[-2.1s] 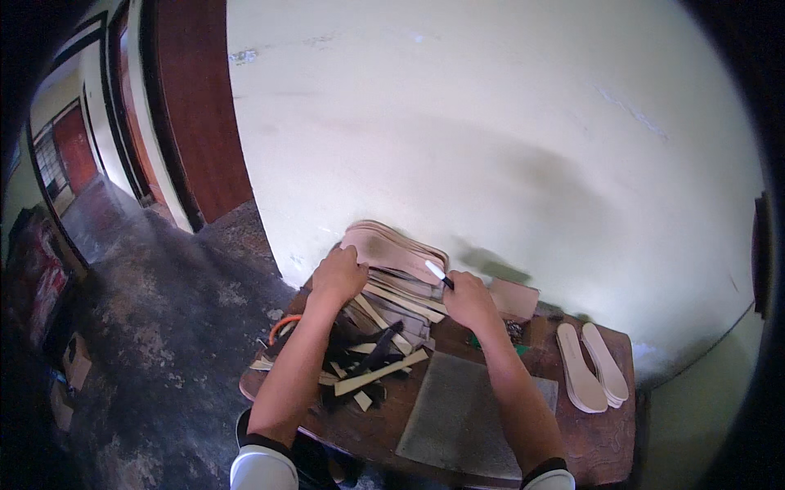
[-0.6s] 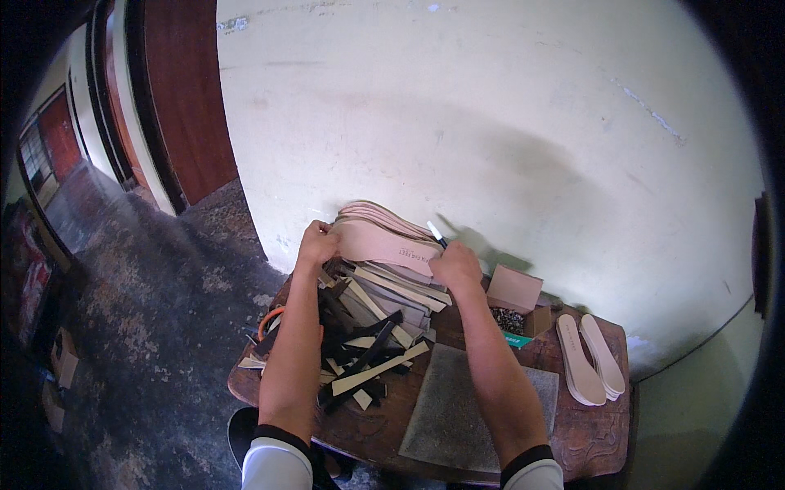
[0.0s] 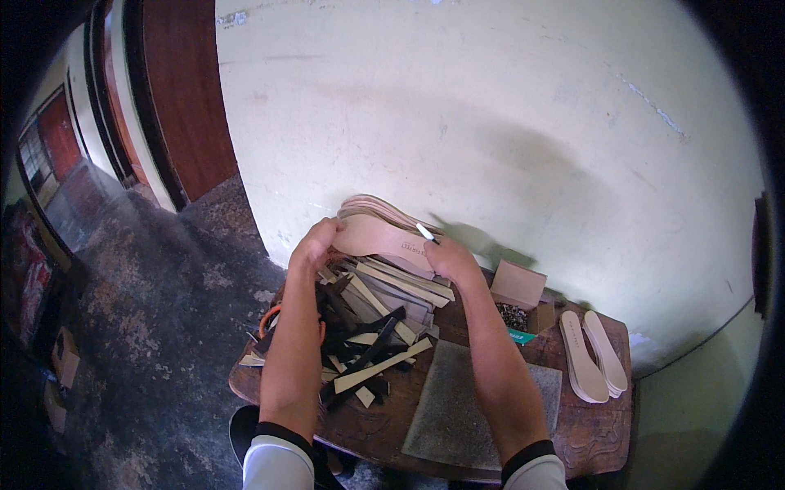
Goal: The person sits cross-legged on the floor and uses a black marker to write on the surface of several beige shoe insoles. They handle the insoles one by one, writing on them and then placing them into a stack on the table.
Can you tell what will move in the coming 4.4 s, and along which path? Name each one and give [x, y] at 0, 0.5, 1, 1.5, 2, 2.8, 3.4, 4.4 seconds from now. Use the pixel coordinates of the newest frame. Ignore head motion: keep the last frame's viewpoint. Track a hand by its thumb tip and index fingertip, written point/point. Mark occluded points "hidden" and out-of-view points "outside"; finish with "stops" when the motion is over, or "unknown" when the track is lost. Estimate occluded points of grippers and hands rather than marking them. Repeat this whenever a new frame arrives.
black marker with white cap: [428, 235] [417, 233] [413, 235] [488, 261] [532, 425] [526, 416] [516, 437] [507, 443]
beige shoe insole: [381, 241] [380, 244] [381, 250] [422, 272] [482, 409] [499, 433] stops
left hand: [344, 223]/[346, 227] [356, 239]/[348, 226] [351, 241]/[349, 232] [381, 261]/[380, 246] [447, 400]/[453, 373] [446, 458]/[466, 413] [440, 454]/[456, 423] [440, 455]/[454, 426]
right hand: [423, 247]/[435, 251] [422, 253]/[427, 243] [410, 246]/[416, 244] [472, 290]/[484, 277] [522, 444]/[536, 410] [514, 398]/[496, 404] [483, 427]/[495, 419] [473, 433]/[484, 428]

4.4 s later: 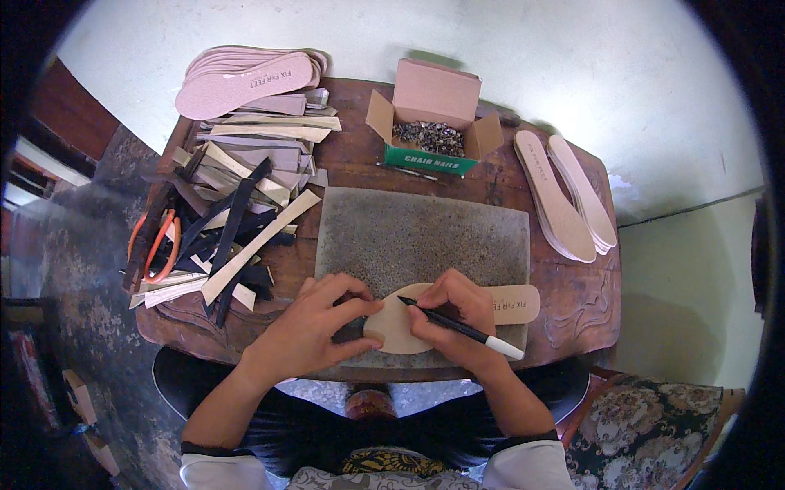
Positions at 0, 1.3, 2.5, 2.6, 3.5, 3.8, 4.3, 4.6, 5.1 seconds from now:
black marker with white cap: [461, 327] [461, 326] [466, 325] [466, 325] [467, 323] [502, 314] [484, 324] stops
right hand: [411, 315]/[425, 307] [411, 316]/[426, 307] [418, 311]/[434, 303] [418, 311]/[434, 303] [420, 309]/[435, 303] [451, 295]/[467, 291] [438, 309]/[455, 299] stops

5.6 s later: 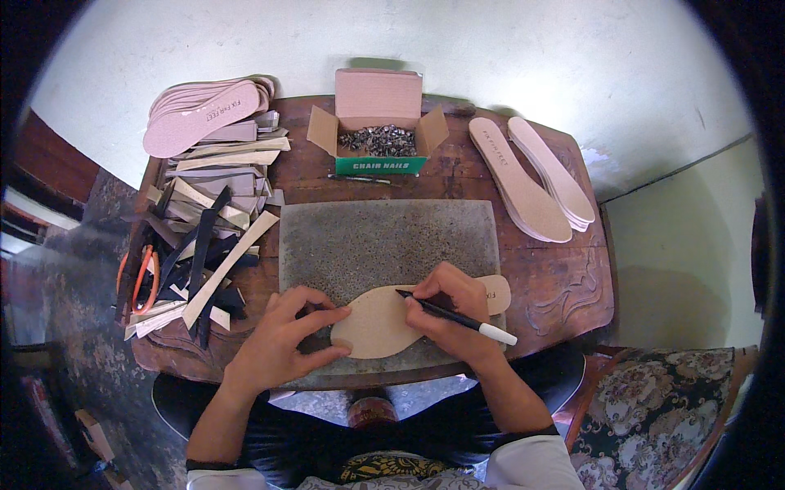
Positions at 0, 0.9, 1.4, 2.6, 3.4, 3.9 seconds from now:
black marker with white cap: [456, 316] [468, 315] [466, 314] [458, 349] [451, 351] [449, 352]
right hand: [407, 306]/[425, 297] [419, 304]/[435, 296] [419, 300]/[434, 296] [406, 338]/[415, 326] [402, 352]/[414, 342] [398, 352]/[413, 344]

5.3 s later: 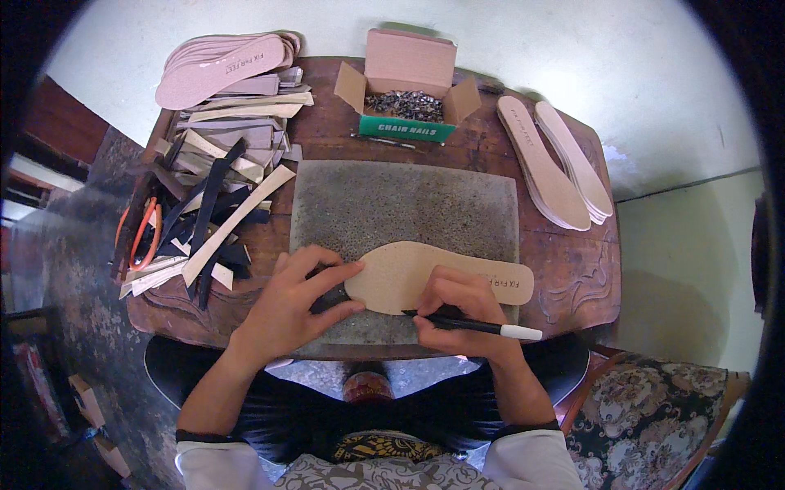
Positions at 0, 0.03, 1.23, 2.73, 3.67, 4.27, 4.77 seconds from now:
black marker with white cap: [472, 325] [472, 325] [471, 324] [493, 325] [490, 324] [492, 323] [503, 320]
right hand: [420, 324]/[433, 313] [420, 324]/[433, 314] [420, 325]/[433, 315] [443, 317]/[461, 310] [442, 317]/[457, 310] [443, 316]/[459, 311] [451, 311]/[469, 305]

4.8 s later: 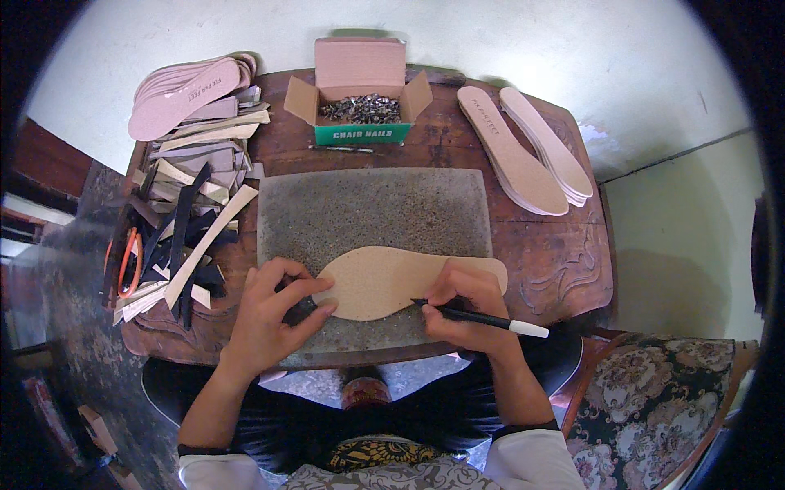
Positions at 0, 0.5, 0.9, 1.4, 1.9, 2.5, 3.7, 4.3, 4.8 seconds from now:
black marker with white cap: [480, 317] [476, 320] [476, 321] [475, 321] [475, 321] [474, 320] [538, 277] [542, 286] [544, 202]
beige shoe insole: [407, 279] [406, 279] [407, 279] [407, 279] [407, 279] [406, 279] [422, 243] [496, 186] [491, 147]
left hand: [327, 313]/[326, 285] [327, 312]/[326, 285] [327, 312]/[326, 284] [327, 311]/[327, 284] [328, 312]/[327, 284] [327, 313]/[326, 285] [348, 302]/[346, 278] [473, 315]/[473, 261] [454, 145]/[472, 106]
right hand: [425, 312]/[442, 305] [423, 315]/[441, 309] [422, 314]/[441, 308] [422, 314]/[440, 308] [422, 314]/[440, 307] [422, 314]/[439, 307] [500, 256]/[530, 218] [493, 279]/[542, 209] [518, 216]/[535, 155]

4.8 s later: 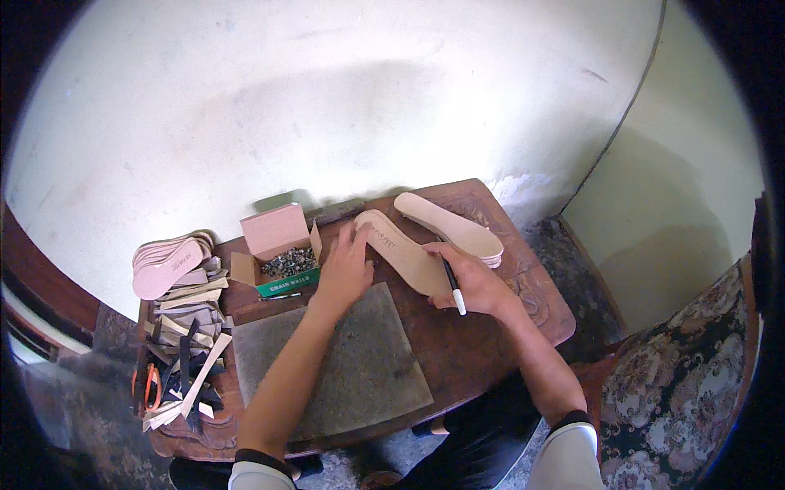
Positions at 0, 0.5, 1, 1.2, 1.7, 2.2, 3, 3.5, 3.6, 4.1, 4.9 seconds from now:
black marker with white cap: [453, 282] [455, 279] [458, 302] [380, 341] [218, 259] [220, 250] [215, 262] [214, 264] [216, 260] [216, 258] [259, 307]
beige shoe insole: [168, 269] [168, 269] [168, 269] [168, 269] [173, 268] [181, 270] [184, 279] [184, 281] [185, 281] [184, 282] [193, 309]
left hand: [369, 264]/[372, 227] [370, 235]/[388, 224] [339, 272]/[359, 229] [253, 307]/[253, 270] [153, 284]/[144, 281] [154, 284]/[149, 282] [157, 286]/[158, 287] [158, 285]/[161, 279] [156, 284]/[159, 278] [152, 282]/[161, 280] [159, 298]/[164, 301]
right hand: [435, 303]/[429, 247] [436, 303]/[433, 244] [423, 294]/[423, 258] [354, 334]/[343, 308] [205, 262]/[202, 234] [210, 254]/[211, 228] [206, 267]/[201, 247] [205, 272]/[201, 256] [206, 271]/[203, 256] [206, 271]/[203, 260] [246, 323]/[216, 276]

